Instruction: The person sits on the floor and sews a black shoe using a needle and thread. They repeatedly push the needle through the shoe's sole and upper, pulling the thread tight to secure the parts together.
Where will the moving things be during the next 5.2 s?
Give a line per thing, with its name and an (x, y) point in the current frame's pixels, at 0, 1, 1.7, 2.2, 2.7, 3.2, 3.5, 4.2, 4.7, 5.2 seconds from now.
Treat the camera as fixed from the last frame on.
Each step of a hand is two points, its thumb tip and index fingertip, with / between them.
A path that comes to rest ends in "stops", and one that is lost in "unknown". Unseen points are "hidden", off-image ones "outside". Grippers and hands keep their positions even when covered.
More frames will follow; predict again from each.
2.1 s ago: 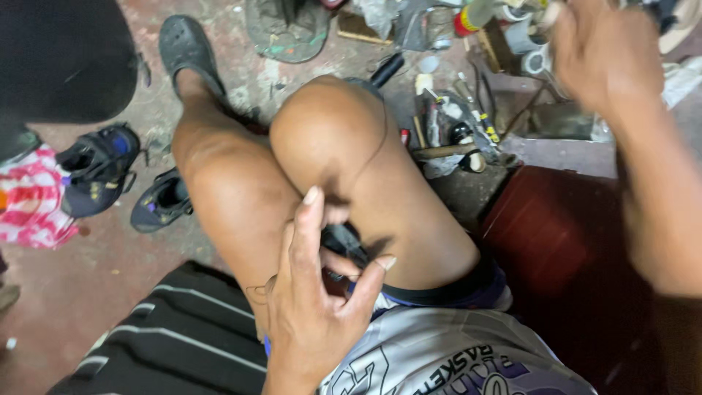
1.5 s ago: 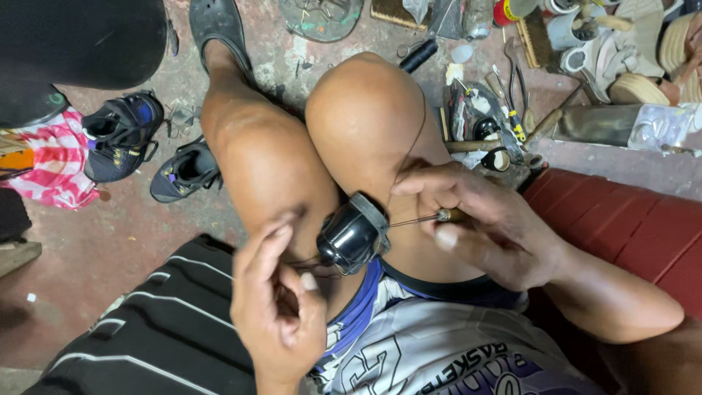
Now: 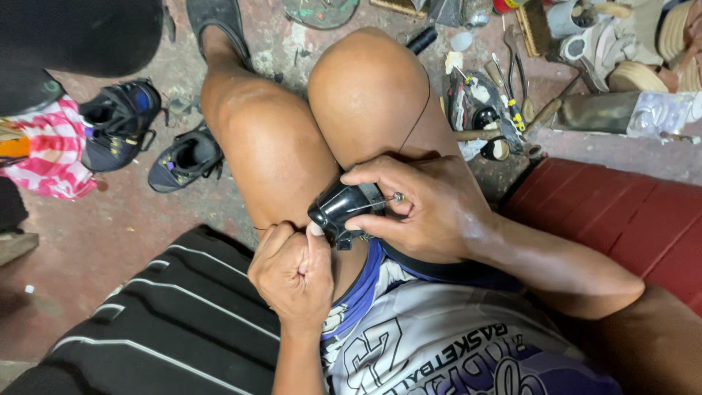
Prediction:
small glossy black shoe: (346, 213) (347, 210) (342, 223) (344, 195) (353, 197) (343, 200) (332, 203) (318, 214) (309, 233) (352, 202)
sewing awl with wooden handle: (396, 197) (402, 188) (421, 170) (438, 155) (441, 196) (455, 209) (449, 215) (433, 235) (426, 245) (440, 219)
black sewing thread: (408, 137) (417, 127) (405, 131) (431, 107) (423, 144) stops
left hand: (319, 222)/(306, 262) (306, 239)/(298, 228) (318, 224)/(303, 255) (361, 208)/(349, 216) (369, 216)/(342, 248) (363, 230)/(339, 247) (353, 234)/(329, 251) (336, 254)/(324, 227) (328, 279)/(317, 250) (373, 234)/(365, 211)
right hand: (356, 227)/(350, 178) (379, 226)/(374, 156) (330, 199)/(353, 195) (413, 155)/(413, 168) (432, 198)/(408, 183) (442, 211)/(407, 195) (434, 222)/(394, 202) (424, 237)/(383, 226) (427, 258)/(380, 237) (446, 227)/(413, 200)

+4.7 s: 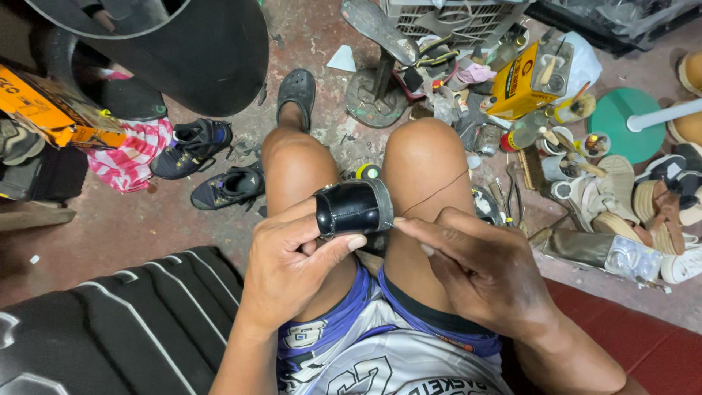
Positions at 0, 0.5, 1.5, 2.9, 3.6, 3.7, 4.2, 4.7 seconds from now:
small glossy black shoe: (353, 208) (389, 201) (391, 189) (403, 189) (392, 204) stops
sewing awl with wooden handle: (437, 239) (450, 233) (447, 209) (469, 198) (458, 210) (458, 209) (457, 204) (457, 200)
black sewing thread: (433, 194) (433, 194) (433, 194) (450, 172) (435, 183) (434, 182) (432, 176) (431, 176)
left hand: (359, 243)/(357, 218) (396, 228)/(394, 210) (400, 222)/(397, 205) (360, 227)/(367, 227) (380, 226)/(372, 236) (381, 225)/(373, 236) (379, 221)/(369, 229) (376, 221)/(367, 216)
right hand: (434, 256)/(405, 221) (453, 242)/(432, 211) (449, 207)/(433, 200) (452, 204)/(452, 198) (448, 212)/(447, 203) (449, 211)/(451, 204) (451, 217)/(450, 206) (433, 215)/(472, 201)

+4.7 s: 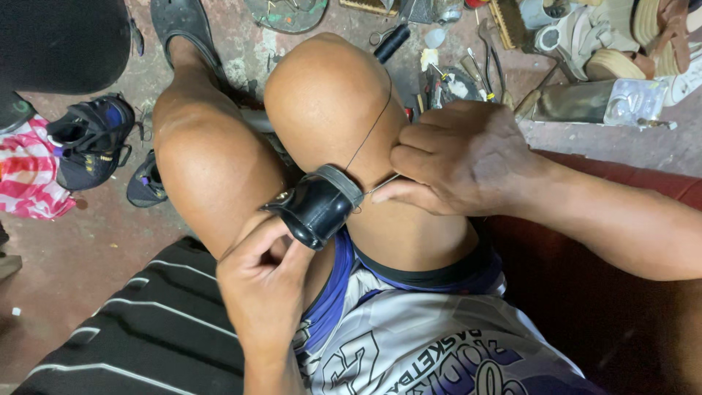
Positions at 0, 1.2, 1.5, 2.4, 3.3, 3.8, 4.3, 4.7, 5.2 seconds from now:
small glossy black shoe: (318, 205) (327, 199) (339, 201) (339, 201) (339, 201) (339, 201) (339, 201) (339, 201) (308, 217)
sewing awl with wooden handle: (403, 173) (424, 175) (425, 183) (558, 26) (404, 212) (425, 207) (571, 13) (417, 210) (365, 215)
black sewing thread: (366, 140) (365, 192) (368, 197) (353, 168) (341, 215) (361, 227) (381, 188) (385, 219) (282, 259)
left hand: (315, 229)/(301, 226) (316, 236)/(305, 221) (370, 228)/(352, 201) (291, 233)/(265, 199) (318, 215)/(319, 169) (392, 240)/(370, 150) (405, 248)/(342, 154) (400, 234)/(320, 141) (305, 266)/(271, 239)
right hand: (378, 202)/(421, 169) (386, 195)/(403, 180) (385, 205)/(408, 187) (528, 42)/(520, 33) (388, 235)/(374, 198) (384, 230)/(385, 221) (576, 29)/(571, 21) (417, 216)/(387, 180) (343, 240)/(316, 190)

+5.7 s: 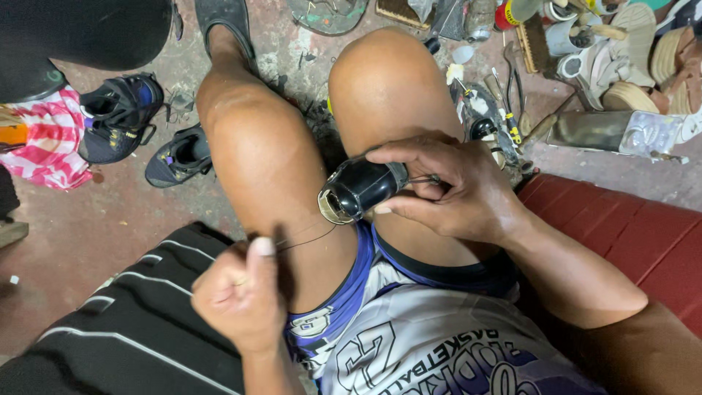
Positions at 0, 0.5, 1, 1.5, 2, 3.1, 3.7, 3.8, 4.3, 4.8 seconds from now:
small glossy black shoe: (361, 188) (362, 186) (368, 187) (351, 186) (355, 181) (372, 167) (356, 165) stops
sewing awl with wooden handle: (431, 178) (427, 172) (425, 182) (437, 187) (433, 177) (449, 175) (459, 191) (453, 190) (442, 192) (431, 197)
black sewing thread: (305, 241) (276, 235) (258, 224) (403, 177) (400, 178) (425, 147) (448, 141) stops
left hand: (253, 243)/(245, 295) (174, 232)/(176, 241) (349, 208)/(326, 225) (335, 199)/(306, 235) (335, 212)/(327, 214) (380, 201)/(360, 181) (350, 200)/(348, 190) (348, 200)/(346, 188) (350, 201)/(348, 189) (358, 203)/(353, 183)
right hand: (388, 211)/(375, 152) (388, 205)/(375, 148) (383, 214)/(368, 154) (392, 232)/(393, 124) (406, 197)/(412, 162) (444, 135)/(431, 165) (437, 191)/(423, 175) (428, 189)/(412, 173) (422, 191)/(402, 172) (434, 206)/(408, 175)

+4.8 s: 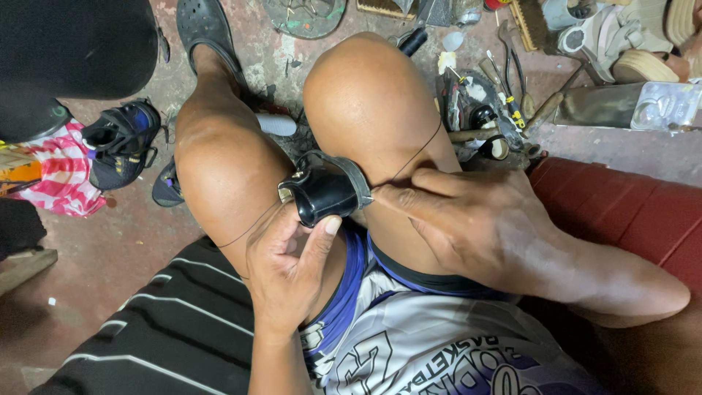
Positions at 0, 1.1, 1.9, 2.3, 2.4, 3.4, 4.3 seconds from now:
small glossy black shoe: (327, 189) (323, 189) (340, 191) (335, 197) (336, 200) (331, 191) (332, 204)
sewing awl with wooden handle: (408, 211) (385, 204) (429, 180) (421, 185) (417, 193) (388, 201) (478, 152)
black sewing thread: (415, 157) (415, 157) (305, 256) (239, 266) (244, 265) (235, 256) (401, 185)
left hand: (337, 220)/(331, 200) (347, 214)/(342, 194) (303, 253)/(288, 249) (302, 238)/(317, 223) (322, 233)/(327, 213) (331, 217)/(327, 237) (315, 243)/(305, 221)
right hand: (413, 218)/(382, 190) (380, 198)/(391, 190) (397, 196)/(404, 184) (397, 199)/(399, 194) (399, 201)/(398, 196) (391, 204)/(394, 193) (430, 180)/(486, 149)

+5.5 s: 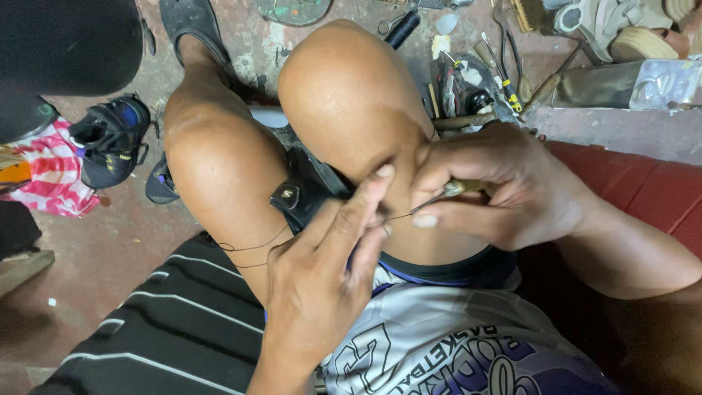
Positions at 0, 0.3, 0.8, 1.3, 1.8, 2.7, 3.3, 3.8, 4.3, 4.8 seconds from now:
small glossy black shoe: (310, 191) (310, 191) (310, 191) (310, 191) (305, 203) (325, 193) (318, 193) (315, 193) (327, 199) (324, 188)
sewing awl with wooden handle: (453, 189) (482, 128) (515, 58) (411, 205) (377, 203) (411, 179) (433, 190) (433, 178) (405, 187) (420, 184)
black sewing thread: (393, 218) (373, 224) (387, 173) (401, 143) (409, 139) (229, 249) (380, 176) (383, 196) (414, 137) (395, 168)
left hand: (380, 229)/(375, 166) (395, 227)/(333, 144) (394, 223)/(304, 137) (325, 234)/(285, 191) (319, 244)/(278, 276) (323, 220)/(310, 217) (309, 208)/(281, 250) (303, 232)/(306, 216) (328, 230)/(308, 240) (345, 211)/(324, 219)
right hand: (413, 216)/(417, 209) (390, 180)/(388, 168) (554, 60)/(537, 62) (403, 219)/(372, 182) (342, 235)/(330, 189) (375, 215)/(359, 160) (394, 230)/(373, 139) (405, 200)/(415, 194) (384, 195)/(405, 204) (410, 152)/(405, 179)

